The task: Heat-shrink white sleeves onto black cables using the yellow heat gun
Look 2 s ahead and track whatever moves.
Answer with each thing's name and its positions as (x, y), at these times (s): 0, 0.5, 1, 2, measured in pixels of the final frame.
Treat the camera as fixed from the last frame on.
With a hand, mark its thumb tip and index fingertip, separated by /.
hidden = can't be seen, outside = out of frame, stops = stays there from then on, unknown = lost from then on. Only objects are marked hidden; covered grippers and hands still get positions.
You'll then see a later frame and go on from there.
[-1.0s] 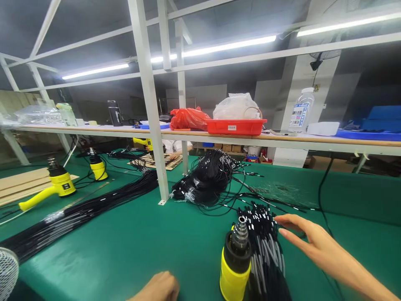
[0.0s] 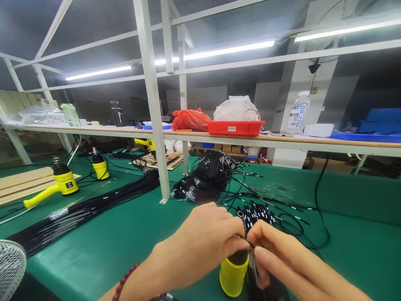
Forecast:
black cable with white sleeve: (250, 243) (246, 219) (245, 214) (242, 214)
left hand: (244, 242)/(233, 245) (230, 218)/(222, 226) (233, 214)/(221, 228) (230, 206)/(222, 224)
right hand: (255, 248)/(255, 264) (255, 214)/(265, 233) (249, 210)/(257, 226) (248, 210)/(257, 224)

